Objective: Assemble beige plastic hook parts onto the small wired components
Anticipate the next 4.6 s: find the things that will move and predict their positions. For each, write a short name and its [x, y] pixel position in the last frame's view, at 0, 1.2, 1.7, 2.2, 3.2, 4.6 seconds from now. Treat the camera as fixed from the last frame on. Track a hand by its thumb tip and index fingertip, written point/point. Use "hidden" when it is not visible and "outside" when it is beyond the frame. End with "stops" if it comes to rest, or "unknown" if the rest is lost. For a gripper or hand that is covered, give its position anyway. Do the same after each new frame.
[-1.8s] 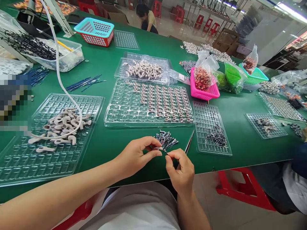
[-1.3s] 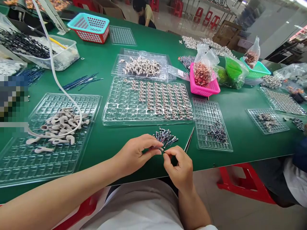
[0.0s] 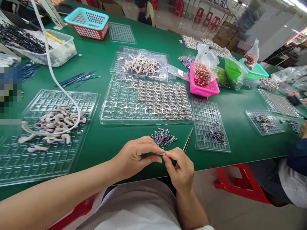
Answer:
metal tweezers: [187, 144] [187, 148] [188, 149] [188, 148] [192, 132] [186, 143]
beige plastic hook part: [162, 154] [142, 141] [65, 102] hidden hidden hidden
beige plastic hook part: hidden hidden hidden hidden [157, 141] [151, 146]
left hand: [160, 158]/[166, 155] [135, 141]/[139, 142] [73, 102]/[76, 99] [129, 78]/[126, 74] [162, 139]/[162, 141] [163, 151]/[157, 156]
right hand: [165, 157]/[164, 156] [167, 157]/[166, 154] [167, 159]/[164, 158] [166, 156]/[163, 158] [179, 141]/[176, 141] [167, 156]/[166, 154]

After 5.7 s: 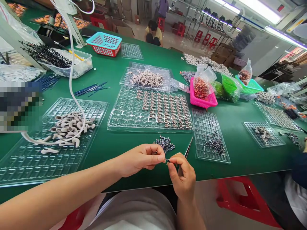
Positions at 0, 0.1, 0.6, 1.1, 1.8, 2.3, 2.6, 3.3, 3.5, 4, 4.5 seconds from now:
beige plastic hook part: [156, 153] [156, 153] [155, 151] [160, 149] [160, 151] [162, 155] [163, 157] [165, 159] [165, 159] [166, 157] [166, 156]
small wired component: [167, 161] [167, 161] [171, 156] [171, 155] [168, 156] [165, 158] [165, 158] hidden hidden hidden hidden
left hand: [168, 158]/[161, 161] [168, 158]/[161, 162] [160, 153]/[160, 152] [164, 152]/[166, 148] [161, 153]/[166, 149] [161, 154]/[167, 153] [163, 157]/[169, 155] [164, 160]/[173, 157] [165, 160]/[174, 158] [164, 161]/[171, 151] [161, 160]/[165, 155]

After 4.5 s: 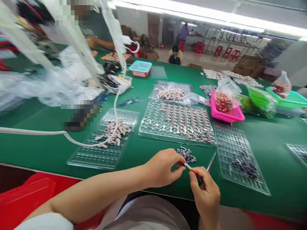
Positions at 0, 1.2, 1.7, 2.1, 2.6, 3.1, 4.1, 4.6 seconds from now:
metal tweezers: [209, 168] [212, 166] [214, 155] [213, 154] [210, 159] [210, 163] stops
beige plastic hook part: hidden hidden [184, 154] [182, 160] [177, 157] [179, 167] [179, 163] [182, 163]
small wired component: hidden hidden hidden hidden [194, 168] [190, 177] [186, 170] [189, 169]
left hand: [183, 168]/[186, 164] [165, 107]/[162, 108] [187, 155]/[187, 151] [186, 160]/[183, 161] [177, 157]/[180, 157] [187, 176]/[186, 175] [187, 165]/[179, 169] [188, 165]/[182, 169]
right hand: [191, 174]/[190, 172] [197, 176]/[193, 174] [198, 163]/[195, 161] [198, 163]/[195, 162] [201, 172]/[200, 175] [196, 180]/[194, 181] [188, 175]/[187, 173] [192, 176]/[191, 175]

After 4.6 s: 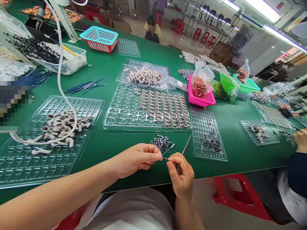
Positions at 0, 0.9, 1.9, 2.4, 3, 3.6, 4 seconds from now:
beige plastic hook part: [157, 155] [157, 152] [157, 152] [158, 154] [158, 159] [160, 160] [161, 161]
left hand: [164, 156]/[158, 160] [161, 154]/[163, 152] [163, 158]/[161, 155] [160, 156]/[162, 154] [159, 161]/[160, 160] [163, 162]/[164, 158] [165, 165]/[165, 159]
right hand: [169, 163]/[168, 164] [172, 162]/[171, 162] [171, 162]/[169, 162] [167, 162]/[165, 163] [163, 163]/[161, 164] [165, 164]/[163, 162] [165, 165]/[163, 163]

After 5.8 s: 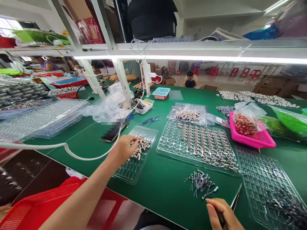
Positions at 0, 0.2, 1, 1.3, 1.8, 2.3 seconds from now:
metal tweezers: hidden hidden [237, 203] [238, 199] [242, 185] [234, 191]
beige plastic hook part: hidden hidden hidden [192, 135] [202, 181] [197, 179]

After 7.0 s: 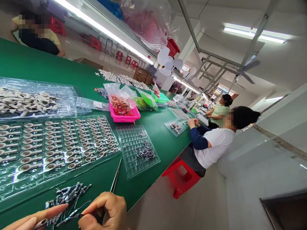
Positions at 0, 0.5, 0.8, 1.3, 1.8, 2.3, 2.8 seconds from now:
beige plastic hook part: hidden hidden hidden [48, 221] [50, 222] [52, 222] [52, 227]
small wired component: [72, 217] [76, 214] [78, 213] [84, 207] [81, 210] [78, 212] [67, 223]

